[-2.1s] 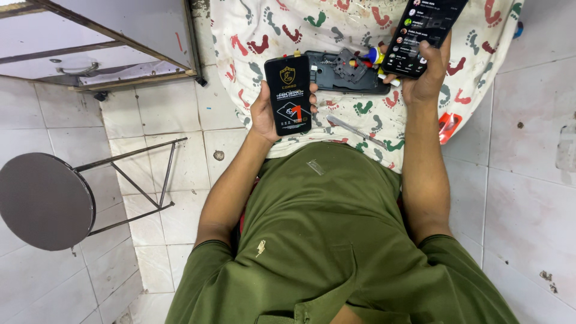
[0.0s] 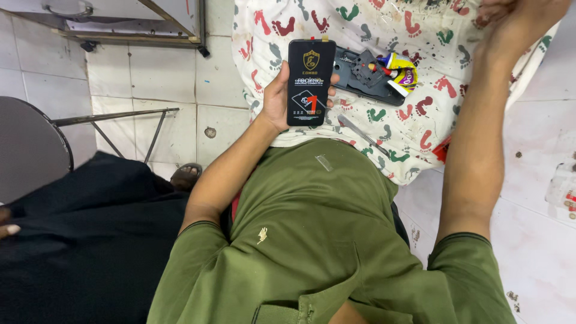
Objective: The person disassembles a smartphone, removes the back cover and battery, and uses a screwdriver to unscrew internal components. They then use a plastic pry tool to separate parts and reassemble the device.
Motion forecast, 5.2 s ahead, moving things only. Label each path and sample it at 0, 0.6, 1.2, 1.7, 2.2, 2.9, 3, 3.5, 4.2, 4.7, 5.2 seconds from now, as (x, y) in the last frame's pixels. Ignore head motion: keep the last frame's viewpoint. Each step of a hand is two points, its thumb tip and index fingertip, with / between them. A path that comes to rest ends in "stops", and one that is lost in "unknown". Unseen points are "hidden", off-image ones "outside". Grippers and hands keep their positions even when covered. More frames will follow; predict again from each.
opened smartphone with exposed battery: (310, 83) (336, 72) (333, 75) (322, 71) (329, 96) (346, 115) (345, 117) (347, 118) (345, 126) (349, 125) (350, 120)
black plastic motherboard cover: (366, 71) (366, 71) (366, 71) (366, 71) (363, 74) (379, 89) (360, 92) (359, 92) (356, 103) (361, 102) (362, 96)
left hand: (282, 60)/(328, 60) (306, 46)/(361, 52) (302, 53)/(352, 52) (291, 53)/(339, 47) (339, 91)/(325, 55) (346, 110)/(348, 80) (341, 105)/(348, 83) (341, 99)/(350, 85) (340, 102)/(352, 94) (340, 103)/(354, 91) (342, 105)/(350, 77)
right hand: outside (339, 127)/(369, 69) (341, 119)/(364, 75) (375, 86)/(382, 76) (358, 87)/(374, 65) (384, 103)/(387, 71) (361, 108)/(371, 73) (355, 112)/(366, 79) (375, 98)/(380, 77) (377, 105)/(376, 87) (375, 108)/(377, 80)

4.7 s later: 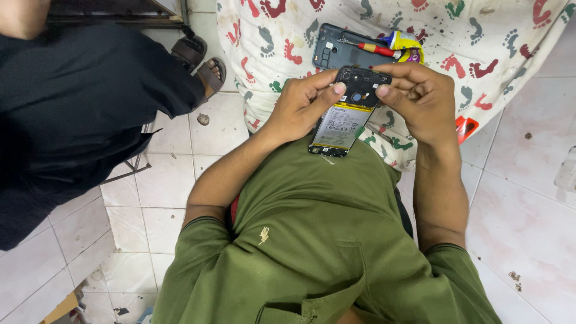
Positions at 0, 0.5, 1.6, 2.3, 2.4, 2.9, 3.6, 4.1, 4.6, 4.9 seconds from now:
opened smartphone with exposed battery: (348, 112) (350, 106) (306, 59) (284, 50) (284, 49) (290, 54) (300, 62) (347, 104) (351, 111) (350, 110)
black plastic motherboard cover: (363, 86) (363, 79) (297, 23) (268, 16) (268, 15) (279, 19) (292, 27) (351, 67) (359, 78) (355, 76)
red and yellow screwdriver: (374, 49) (374, 49) (374, 49) (374, 49) (374, 49) (374, 49) (379, 52) (409, 95) (418, 90) (427, 96)
left hand: (339, 87)/(355, 74) (341, 89)/(350, 58) (287, 38)/(288, 22) (257, 28)/(258, 17) (258, 29)/(259, 16) (270, 34)/(269, 18) (283, 44)/(280, 19) (337, 92)/(354, 76) (351, 107)/(352, 103) (349, 107)/(352, 100)
right hand: (380, 89)/(379, 69) (377, 92)/(379, 60) (329, 151)/(328, 145) (456, 96)/(459, 82) (465, 95)/(463, 78) (445, 72)/(445, 58) (377, 64)/(386, 56) (408, 100)/(425, 86) (412, 93)/(465, 70) (421, 101)/(484, 92)

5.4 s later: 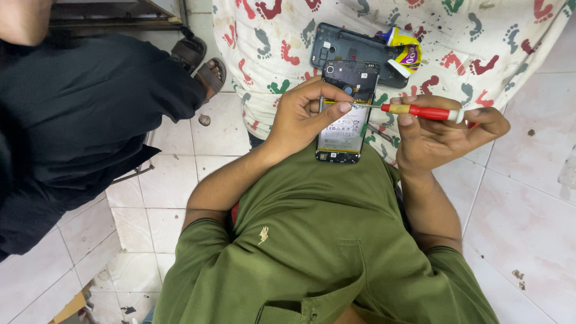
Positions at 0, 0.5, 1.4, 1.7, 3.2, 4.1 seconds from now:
black plastic motherboard cover: (351, 79) (352, 79) (358, 77) (352, 74) (350, 74) (353, 65)
red and yellow screwdriver: (409, 111) (413, 109) (414, 104) (397, 109) (377, 110) (397, 90)
left hand: (345, 107)/(348, 101) (342, 103)/(348, 98) (351, 113)/(359, 78) (348, 109)/(356, 73) (337, 91)/(353, 73) (348, 89)/(355, 77)
right hand: (404, 112)/(465, 112) (409, 111)/(469, 111) (400, 103)/(470, 105) (383, 107)/(435, 112) (363, 112)/(405, 119) (382, 92)/(437, 96)

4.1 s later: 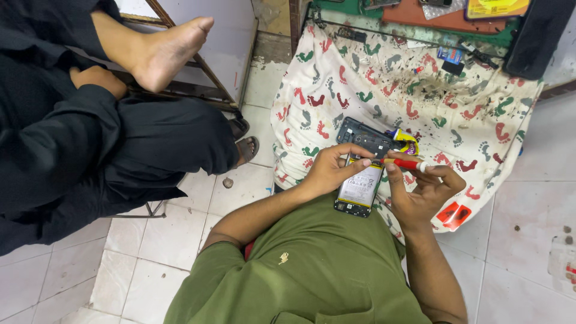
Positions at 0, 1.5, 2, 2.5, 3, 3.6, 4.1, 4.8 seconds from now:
red and yellow screwdriver: (401, 164) (413, 174) (418, 168) (402, 168) (387, 172) (375, 166) (376, 166) (385, 167)
left hand: (367, 164)/(371, 158) (365, 161)/(366, 161) (367, 161)/(370, 159) (358, 165)/(373, 128) (358, 170)/(376, 131) (357, 169)/(374, 133) stops
right hand: (391, 165)/(429, 169) (402, 170)/(442, 183) (409, 164)/(452, 172) (389, 169)/(429, 177) (381, 176)/(411, 180) (368, 167)/(393, 173) (369, 168)/(397, 173) (379, 167)/(408, 171)

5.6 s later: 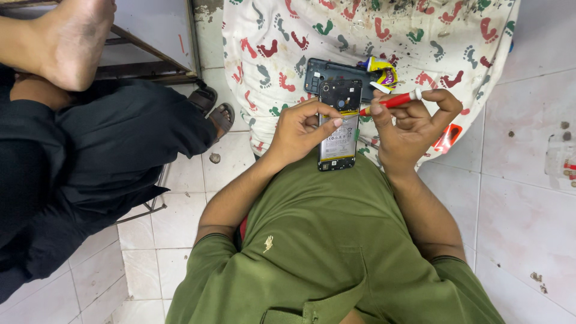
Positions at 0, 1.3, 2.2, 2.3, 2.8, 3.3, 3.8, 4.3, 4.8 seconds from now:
black plastic motherboard cover: (341, 94) (341, 97) (341, 100) (341, 100) (344, 107) stops
red and yellow screwdriver: (387, 103) (381, 132) (378, 125) (382, 121) (388, 123) (379, 124) (373, 126) (376, 130) (370, 122)
left hand: (336, 123)/(336, 119) (327, 118)/(332, 114) (334, 122)/(337, 114) (334, 127)/(337, 104) (333, 126)/(326, 89) stops
right hand: (378, 104)/(422, 98) (372, 131)/(411, 139) (367, 127)/(413, 130) (371, 123)/(418, 126) (376, 123)/(424, 134) (364, 123)/(391, 116) (360, 123)/(378, 116) (362, 127)/(368, 115) (361, 123)/(402, 134)

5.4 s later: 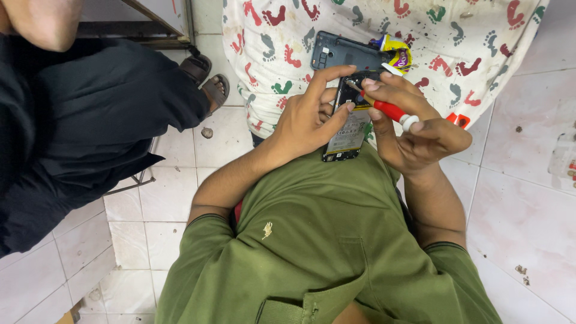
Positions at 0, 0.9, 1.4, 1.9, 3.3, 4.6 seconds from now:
black plastic motherboard cover: (358, 89) (358, 86) (356, 86) (359, 86) (356, 86) (370, 86)
red and yellow screwdriver: (385, 107) (400, 107) (394, 106) (393, 106) (385, 99) (410, 106)
left hand: (348, 108)/(347, 66) (345, 104)/(343, 62) (344, 105)/(341, 61) (345, 106)/(342, 62) (345, 104)/(343, 62) (348, 107)/(348, 100)
right hand: (374, 108)/(418, 122) (389, 108)/(437, 122) (382, 106)/(429, 120) (382, 108)/(427, 121) (370, 103)/(422, 113) (402, 106)/(459, 108)

